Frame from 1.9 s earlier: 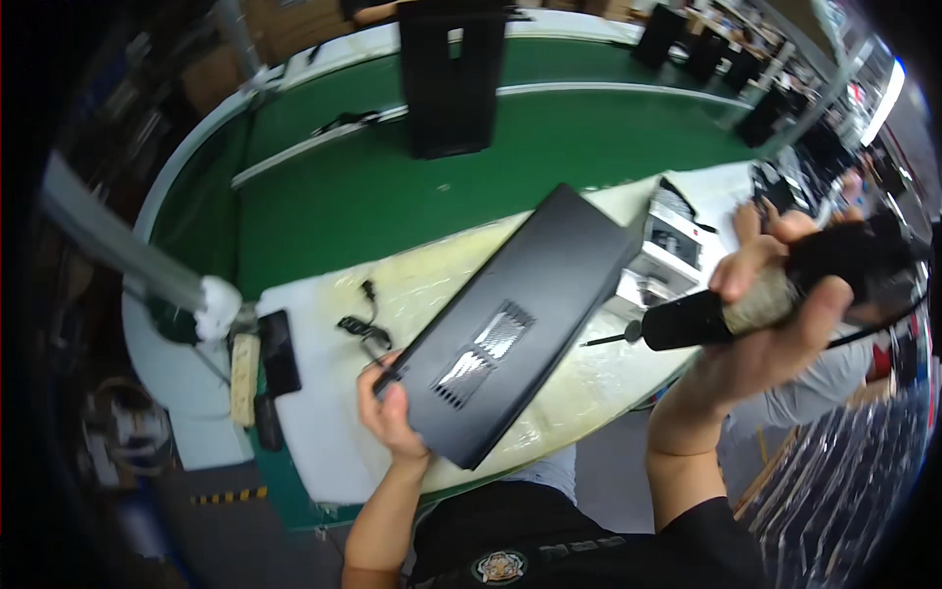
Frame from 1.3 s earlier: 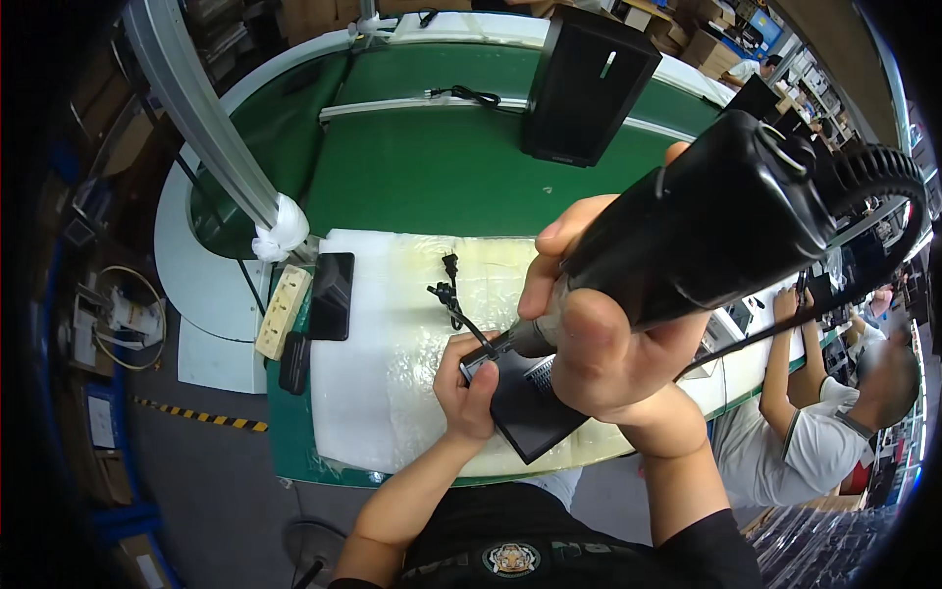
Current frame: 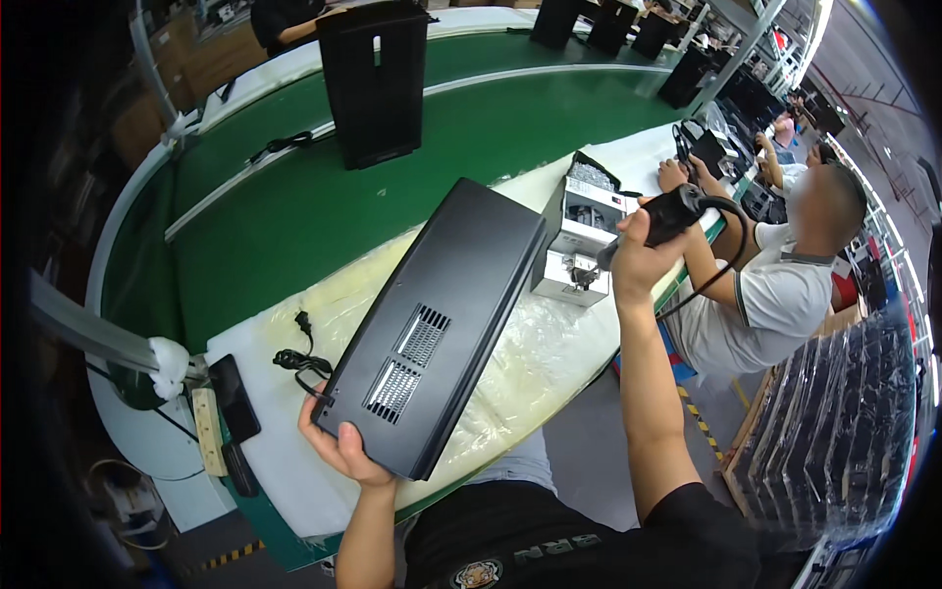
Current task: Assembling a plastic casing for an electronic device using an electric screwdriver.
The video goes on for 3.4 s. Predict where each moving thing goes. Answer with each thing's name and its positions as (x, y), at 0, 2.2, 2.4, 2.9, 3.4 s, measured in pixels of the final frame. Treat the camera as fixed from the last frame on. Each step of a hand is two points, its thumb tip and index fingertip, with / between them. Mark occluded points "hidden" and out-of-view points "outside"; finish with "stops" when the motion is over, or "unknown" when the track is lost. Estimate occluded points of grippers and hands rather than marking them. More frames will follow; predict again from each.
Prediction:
black plastic device casing with power cord: (434, 327) (431, 321) (364, 297) (258, 221) (244, 160)
black corded electric screwdriver: (655, 224) (608, 275) (596, 287) (523, 324) (514, 315)
left hand: (345, 428)/(317, 390) (303, 396)/(341, 385) (285, 387)/(299, 359) (258, 291)/(252, 255) (208, 164)/(224, 149)
right hand: (636, 208)/(668, 201) (642, 240)/(631, 189) (605, 253)/(593, 248) (498, 311)/(503, 292) (453, 321)/(453, 296)

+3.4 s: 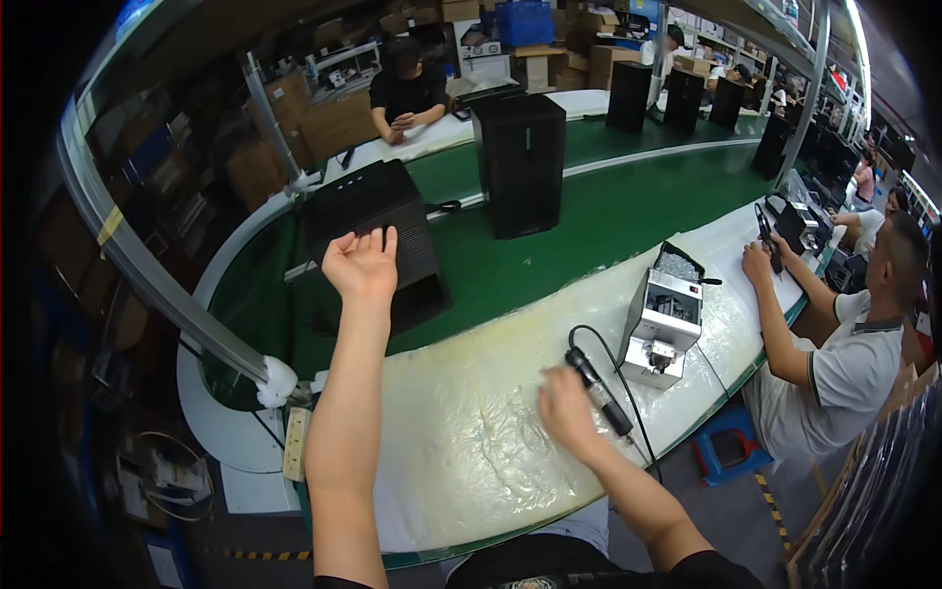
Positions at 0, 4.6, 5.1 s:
black plastic device casing with power cord: (380, 233) (452, 297) (452, 297)
right hand: (546, 391)/(548, 370) (431, 370)/(430, 367) (431, 370)/(430, 366)

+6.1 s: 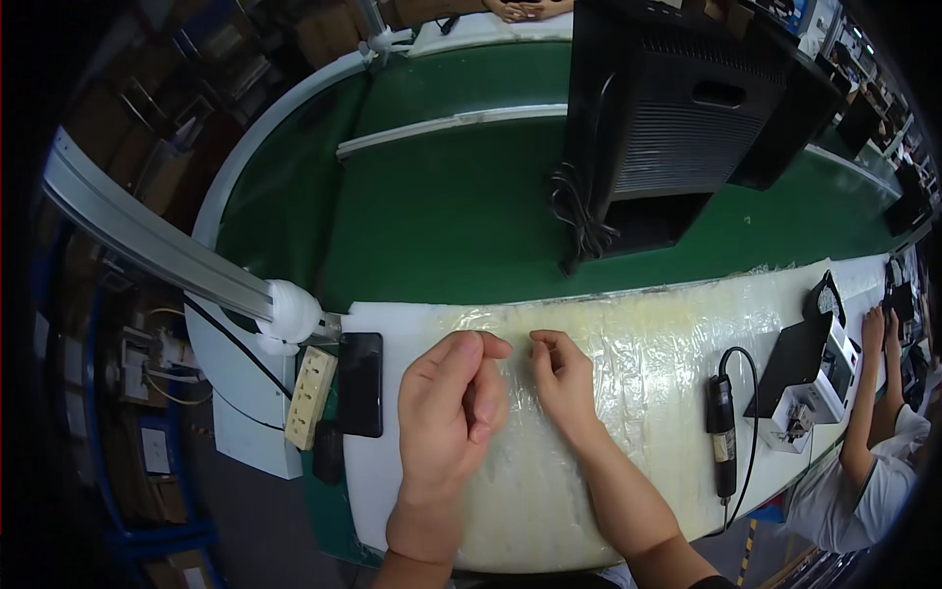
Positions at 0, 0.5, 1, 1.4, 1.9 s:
left hand: (465, 339)/(499, 348) (500, 333)/(515, 319) (503, 335)/(520, 330) (527, 337)/(533, 339) (497, 332)/(521, 323)

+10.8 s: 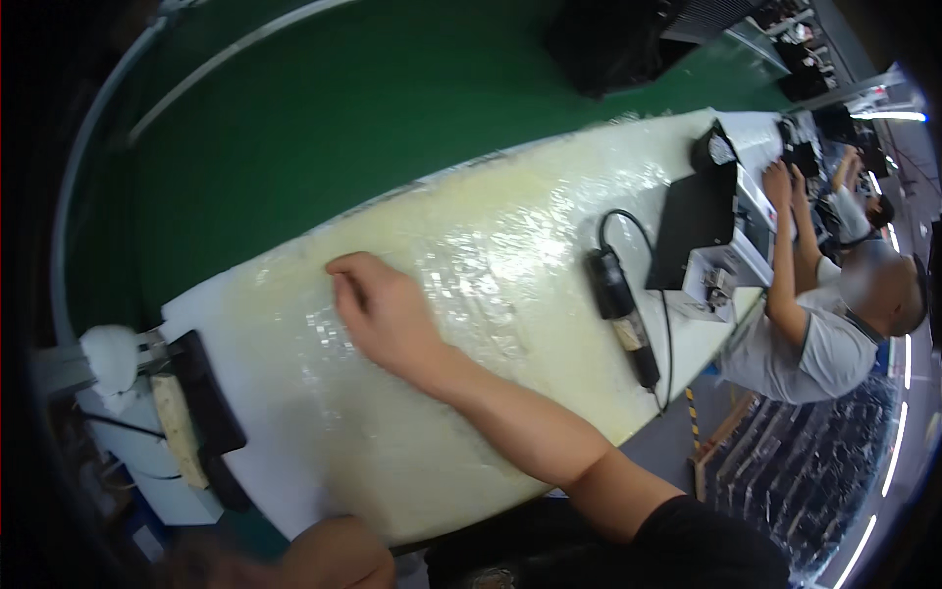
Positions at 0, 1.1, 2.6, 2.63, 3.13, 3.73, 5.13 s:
right hand: (344, 279)/(339, 266) (354, 274)/(349, 265) (350, 332)/(327, 306) (350, 332)/(327, 306) (359, 329)/(343, 307) (358, 326)/(346, 307) (348, 328)/(338, 316)

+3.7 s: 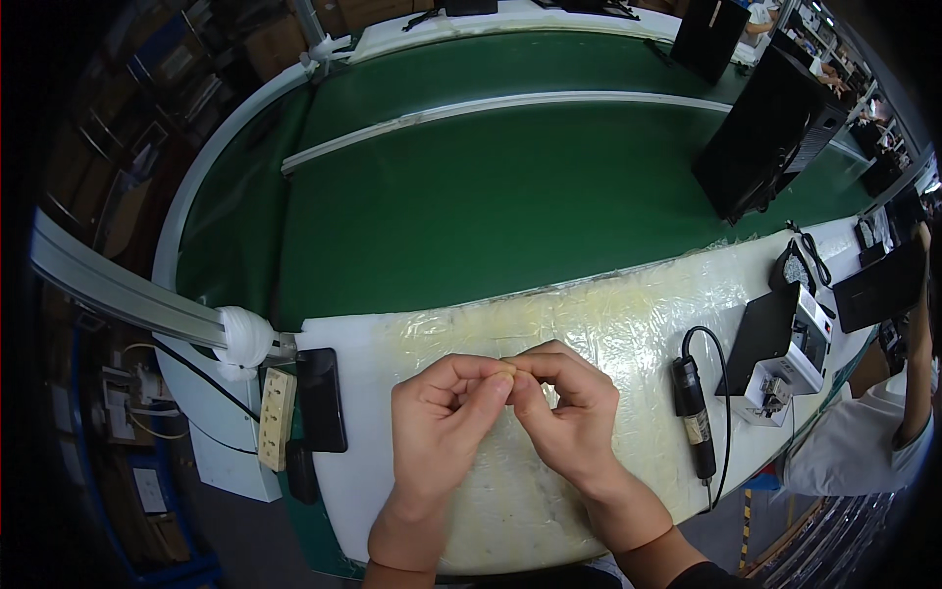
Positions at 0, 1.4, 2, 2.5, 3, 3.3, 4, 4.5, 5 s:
left hand: (502, 377)/(508, 367) (492, 381)/(492, 374) (483, 386)/(481, 381) (483, 380)/(489, 374) (490, 376)/(496, 370) (491, 375)/(497, 369) (491, 368)/(495, 361) (488, 365)/(494, 360) (486, 362)/(491, 357)
right hand: (512, 379)/(508, 364) (504, 379)/(501, 369) (495, 383)/(496, 374) (534, 359)/(519, 347) (519, 363)/(513, 352) (521, 365)/(513, 358) (542, 321)/(523, 329) (544, 332)/(524, 332) (541, 337)/(523, 340)

